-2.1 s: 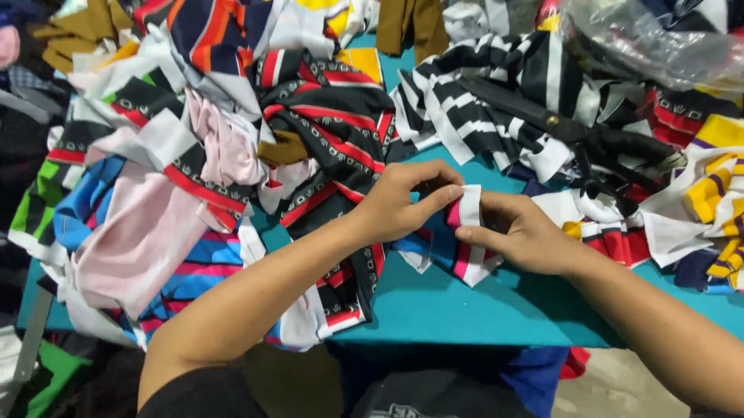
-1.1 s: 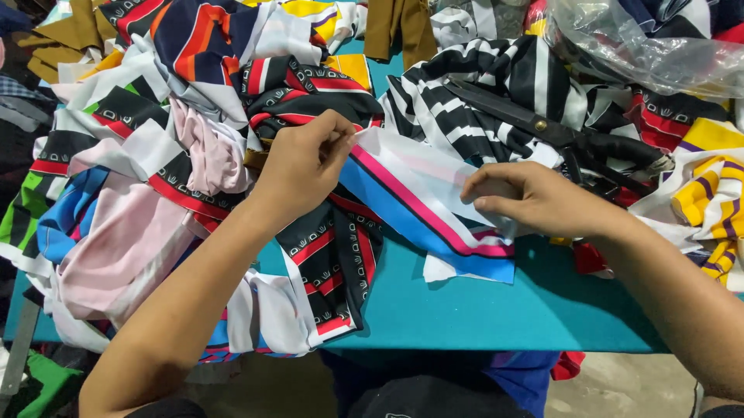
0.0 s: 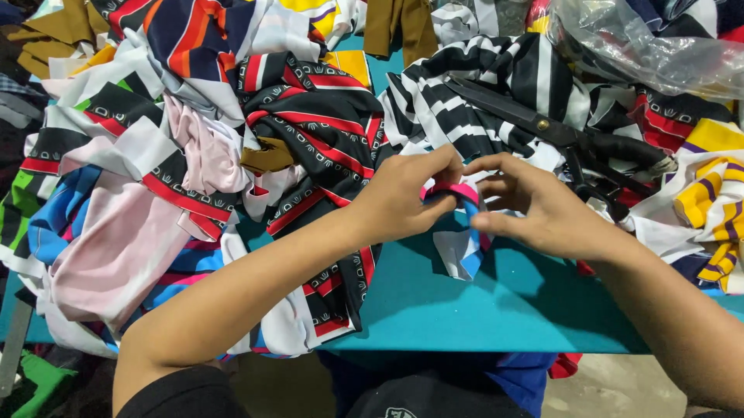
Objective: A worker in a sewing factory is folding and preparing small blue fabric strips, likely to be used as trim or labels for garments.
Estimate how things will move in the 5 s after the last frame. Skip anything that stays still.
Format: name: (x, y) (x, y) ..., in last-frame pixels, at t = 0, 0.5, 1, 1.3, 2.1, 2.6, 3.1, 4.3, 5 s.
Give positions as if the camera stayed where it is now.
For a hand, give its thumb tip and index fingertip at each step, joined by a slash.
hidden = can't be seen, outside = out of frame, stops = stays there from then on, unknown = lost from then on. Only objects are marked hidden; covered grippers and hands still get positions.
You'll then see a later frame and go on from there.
blue, pink and white striped fabric strip: (463, 215) (455, 211) (452, 228) (405, 218) (422, 230) (388, 210) (405, 209) stops
left hand: (458, 198)/(455, 185) (383, 223)/(364, 204) (424, 257)/(437, 195) (458, 252)/(464, 240) (457, 194)/(455, 195) (372, 174)/(366, 175) (460, 211)/(469, 185) (465, 210)/(472, 163) (462, 204)/(463, 199)
right hand: (474, 222)/(464, 176) (536, 233)/(524, 239) (492, 253)/(463, 249) (483, 219)/(477, 216) (479, 212)/(477, 195) (488, 215)/(486, 220) (482, 189)/(478, 189) (472, 198)/(470, 180) (475, 204)/(472, 167)

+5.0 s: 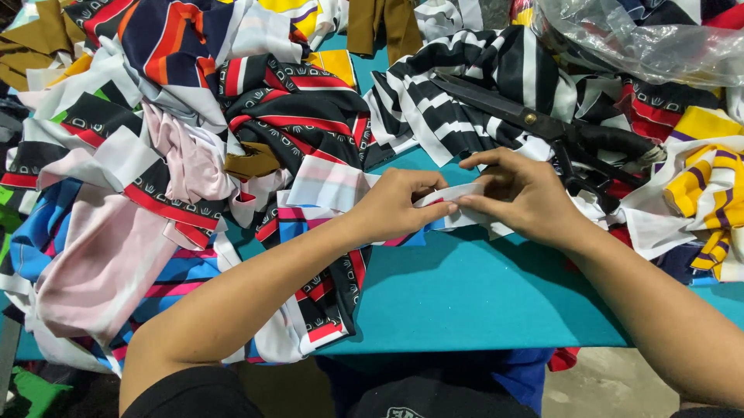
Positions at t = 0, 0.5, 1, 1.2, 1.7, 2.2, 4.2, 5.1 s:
blue, pink and white striped fabric strip: (395, 209) (465, 165) (437, 180) (444, 167) (483, 197) (470, 194) (554, 187) (461, 216)
left hand: (452, 203)/(454, 198) (401, 192)/(369, 202) (286, 215)/(304, 209) (270, 203)/(276, 199) (319, 216)/(316, 212) (301, 207)/(298, 200) (391, 237)/(403, 223) (380, 240)/(403, 218)
right hand: (465, 203)/(461, 165) (609, 99)/(609, 85) (601, 102)/(602, 92) (619, 127)/(623, 108) (655, 165)/(669, 136) (655, 159)/(672, 133) unknown

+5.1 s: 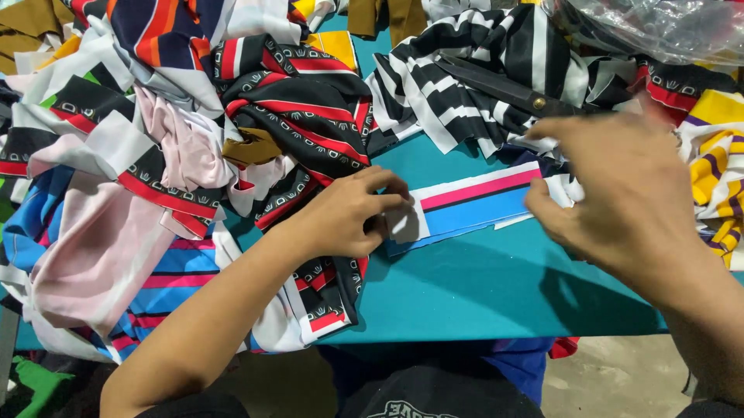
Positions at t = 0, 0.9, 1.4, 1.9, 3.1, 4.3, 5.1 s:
blue, pink and white striped fabric strip: (467, 206) (468, 206) (460, 209) (457, 208) (490, 181) (449, 211) (453, 200)
left hand: (384, 230)/(407, 207) (387, 227)/(400, 219) (391, 214)/(397, 208) (385, 209)/(396, 211) (458, 214)/(483, 202) (425, 235)/(428, 223) (430, 189)/(427, 152)
right hand: (536, 188)/(541, 142) (523, 174)/(525, 161) (516, 184)/(507, 168) (518, 179)/(548, 182) (520, 146)/(526, 138) (480, 210)/(470, 173) (473, 166)/(470, 160)

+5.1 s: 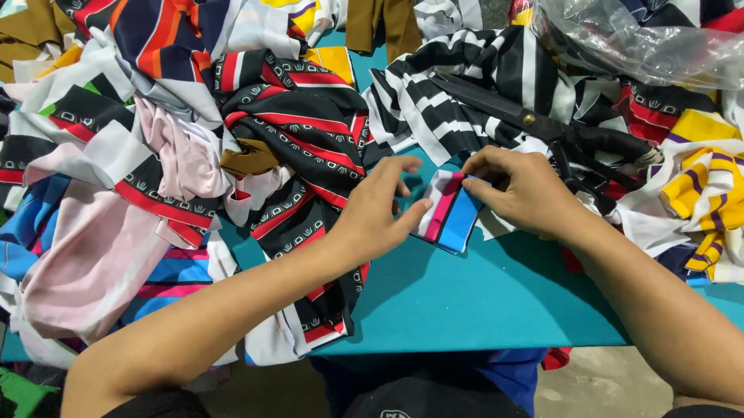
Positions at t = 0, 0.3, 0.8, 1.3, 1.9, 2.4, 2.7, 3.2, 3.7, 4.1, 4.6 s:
blue, pink and white striped fabric strip: (448, 212) (447, 206) (443, 180) (443, 191) (447, 205) (450, 207) (447, 192) (452, 190) (453, 208) (459, 201) (470, 198)
left hand: (425, 202)/(423, 166) (437, 188)/(436, 178) (430, 175)/(434, 170) (441, 189)/(442, 181) (434, 200)/(452, 188) (426, 190)/(433, 184) (421, 187)/(427, 178) (425, 189)/(433, 177) (437, 217)/(434, 180) (447, 231)/(455, 191) (453, 226)/(448, 220)
right hand: (466, 180)/(463, 174) (461, 180)/(458, 166) (469, 167)/(453, 160) (456, 192)/(452, 175) (452, 217)/(457, 203) (451, 216)/(452, 211) (464, 195)/(459, 182) (467, 209)/(458, 193) (468, 201)/(468, 200) (468, 197)/(468, 196) (476, 175)/(480, 165)

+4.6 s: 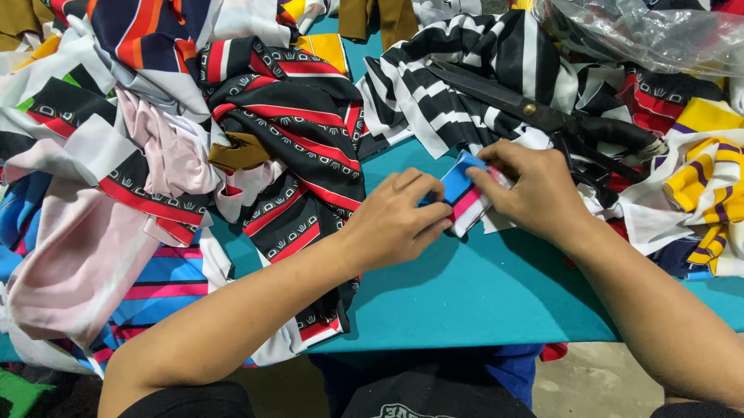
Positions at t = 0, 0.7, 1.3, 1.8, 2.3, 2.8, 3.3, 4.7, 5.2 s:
blue, pink and white striped fabric strip: (467, 193) (441, 206) (452, 207) (443, 197) (439, 189) (443, 185) (441, 186) hidden hidden
left hand: (450, 222)/(445, 216) (416, 197)/(431, 196) (447, 221)/(445, 219) (432, 194)/(440, 182) (428, 192)/(435, 179) (433, 189)/(433, 176) (434, 197)/(442, 171) (433, 195)/(443, 194) (446, 220)/(444, 215)
right hand: (473, 169)/(478, 158) (446, 205)/(445, 196) (452, 201)/(460, 196) (450, 203)/(447, 185) (451, 202)/(440, 180) (463, 188)/(442, 179) (453, 199)/(445, 171) unknown

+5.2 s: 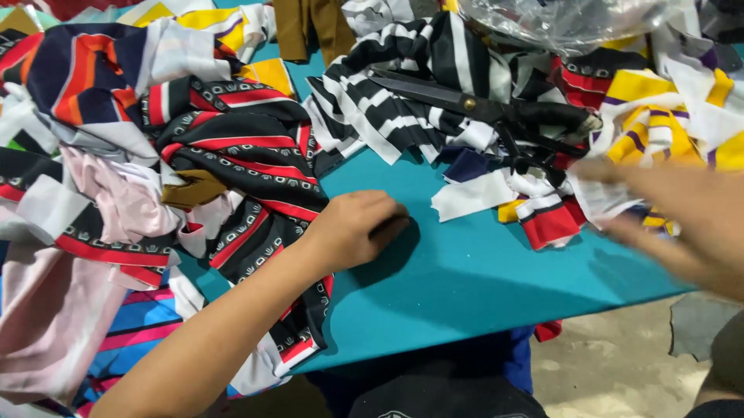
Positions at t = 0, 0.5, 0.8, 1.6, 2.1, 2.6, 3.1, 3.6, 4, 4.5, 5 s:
navy fabric strip with white edge: (467, 165) (467, 165) (478, 193) (399, 219) (397, 256) (399, 210) (399, 199) (377, 196) (413, 213) (424, 234) (425, 217)
white fabric scrap: (472, 195) (472, 195) (528, 221) (479, 211) stops
left hand: (405, 223)/(403, 219) (461, 213)/(474, 187) (504, 246)/(523, 235) (391, 221)/(398, 210) (399, 235)/(405, 229) (402, 228)/(393, 197) (368, 199)/(373, 185) (329, 150)/(330, 146) (399, 232)/(406, 202) (402, 225)/(404, 230) (401, 219)/(405, 184)
right hand: (596, 229)/(574, 172) (530, 252)/(535, 204) (538, 245)/(541, 202) (552, 245)/(572, 192) (404, 233)/(380, 207) (415, 212)/(407, 206) (431, 223)/(410, 184) (412, 217)/(420, 223) (417, 198)/(401, 211) (421, 214)/(388, 238) (428, 221)/(406, 226)

